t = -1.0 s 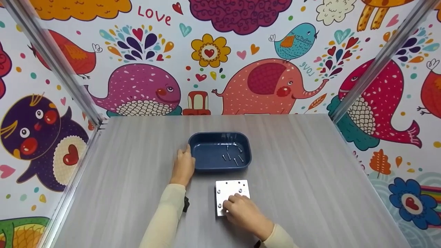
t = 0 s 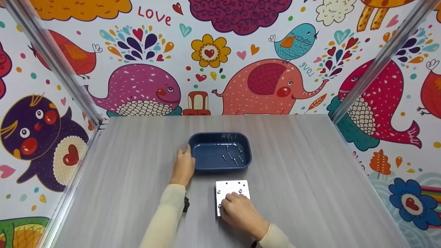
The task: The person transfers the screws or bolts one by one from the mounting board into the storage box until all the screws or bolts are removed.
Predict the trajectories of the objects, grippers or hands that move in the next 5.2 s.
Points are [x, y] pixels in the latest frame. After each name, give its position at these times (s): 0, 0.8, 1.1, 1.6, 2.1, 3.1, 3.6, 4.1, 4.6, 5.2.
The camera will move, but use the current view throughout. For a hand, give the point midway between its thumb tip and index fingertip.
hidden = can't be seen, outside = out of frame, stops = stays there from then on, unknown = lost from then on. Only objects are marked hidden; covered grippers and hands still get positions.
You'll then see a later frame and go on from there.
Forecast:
small metal screw: [223, 209] [229, 187] [233, 169] [235, 161] hidden hidden hidden hidden hidden hidden
small metal screw: hidden [247, 210] [247, 210] [247, 210] [247, 210] [247, 213] [247, 211] [247, 209] [245, 201] [242, 164]
right hand: [225, 210] [230, 189] [234, 170] [237, 165] [243, 167] [245, 218] [246, 214] [246, 211] [247, 204] [243, 166]

